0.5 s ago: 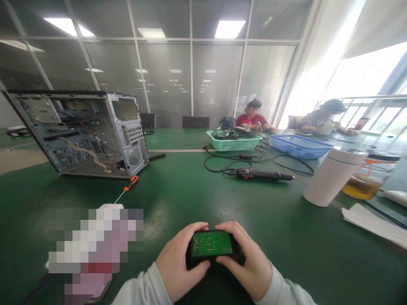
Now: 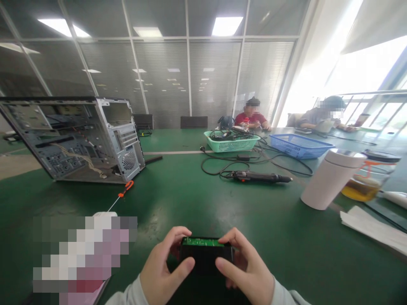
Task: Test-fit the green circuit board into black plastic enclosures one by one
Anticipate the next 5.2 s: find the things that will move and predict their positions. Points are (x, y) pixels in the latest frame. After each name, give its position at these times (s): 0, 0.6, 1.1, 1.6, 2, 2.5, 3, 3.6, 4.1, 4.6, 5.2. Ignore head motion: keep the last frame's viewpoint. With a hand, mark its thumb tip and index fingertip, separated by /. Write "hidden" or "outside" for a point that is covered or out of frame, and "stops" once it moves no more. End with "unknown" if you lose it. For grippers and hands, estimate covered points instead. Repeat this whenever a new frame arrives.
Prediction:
black plastic enclosure: (207, 256) (206, 273) (218, 264) (224, 282) (217, 275) (212, 283) (233, 250) (220, 253) (303, 274) outside outside
green circuit board: (203, 242) (209, 250) (213, 257) (218, 275) (215, 259) (166, 248) (168, 234) (172, 232) (177, 232) (192, 253) (211, 264)
left hand: (192, 260)/(191, 238) (189, 246)/(195, 260) (199, 272)/(201, 250) (210, 298)/(202, 280) (200, 260)/(200, 260) (172, 227)/(182, 231) (164, 223)/(178, 226) (165, 220)/(176, 230) (170, 220)/(176, 231) (185, 228)/(187, 236) (180, 224)/(193, 235)
right hand: (217, 256)/(223, 246) (218, 241)/(217, 262) (219, 264)/(221, 244) (224, 248)/(229, 256) (217, 263)/(223, 248) (217, 289)/(214, 253) (231, 226)/(222, 255) (219, 254)/(226, 241) unknown

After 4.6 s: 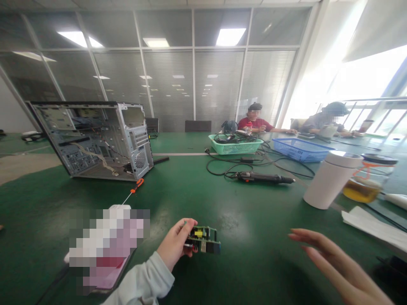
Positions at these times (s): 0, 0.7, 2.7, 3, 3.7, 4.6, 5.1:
green circuit board: (202, 239) (220, 250) hidden hidden hidden hidden hidden
black plastic enclosure: hidden hidden hidden (296, 259) (210, 231) (211, 237) (212, 233)
green circuit board: hidden hidden hidden (298, 255) (209, 224) stops
left hand: (196, 217)/(197, 225) (191, 214)/(203, 226) (198, 222)/(205, 234) (197, 222)/(204, 232) (199, 228)/(198, 218) (192, 218)/(197, 234) (198, 227)/(200, 215)
right hand: (307, 249)/(296, 235) (219, 231)/(204, 252) unknown

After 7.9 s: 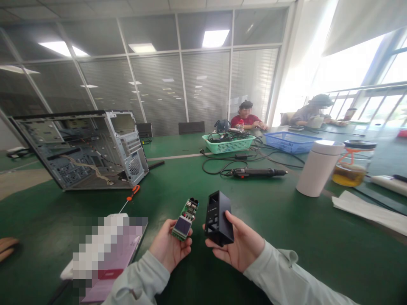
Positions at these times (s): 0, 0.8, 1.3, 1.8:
black plastic enclosure: (219, 219) (331, 258) outside outside
green circuit board: (186, 219) (186, 220) (189, 222) (197, 239)
left hand: (181, 220)/(191, 222) (180, 220)/(189, 224) (183, 219)/(189, 228) (187, 221)/(193, 242)

